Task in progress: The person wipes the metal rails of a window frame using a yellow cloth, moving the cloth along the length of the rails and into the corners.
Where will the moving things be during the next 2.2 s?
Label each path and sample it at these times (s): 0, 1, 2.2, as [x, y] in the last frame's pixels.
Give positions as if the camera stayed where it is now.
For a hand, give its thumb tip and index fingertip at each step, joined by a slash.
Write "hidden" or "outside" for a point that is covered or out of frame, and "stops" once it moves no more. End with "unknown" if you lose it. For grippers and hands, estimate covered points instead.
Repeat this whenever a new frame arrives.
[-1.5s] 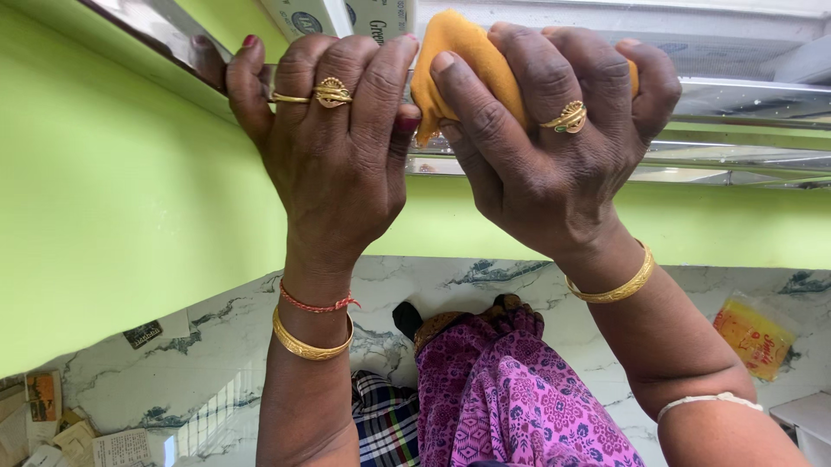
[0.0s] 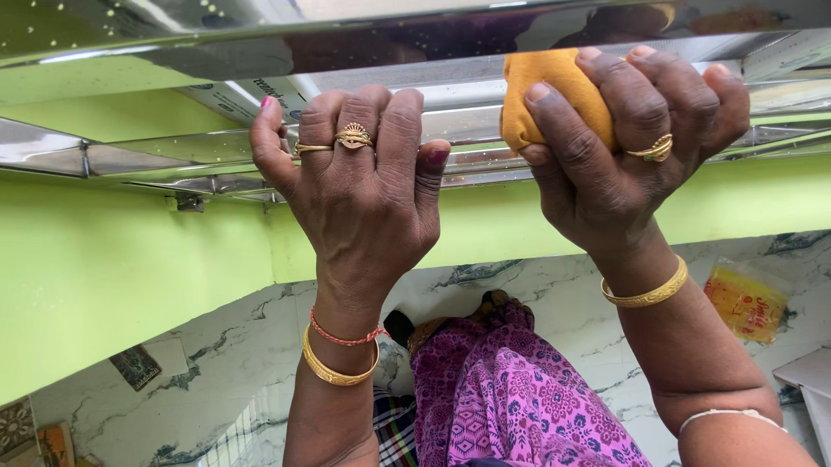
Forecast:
yellow cloth: [558, 97] [555, 104] [563, 123]
left hand: [451, 138]/[414, 95] [463, 146]/[442, 93] [368, 190]/[342, 131]
right hand: [524, 142]/[530, 90] [536, 150]/[546, 89] [531, 199]/[536, 189]

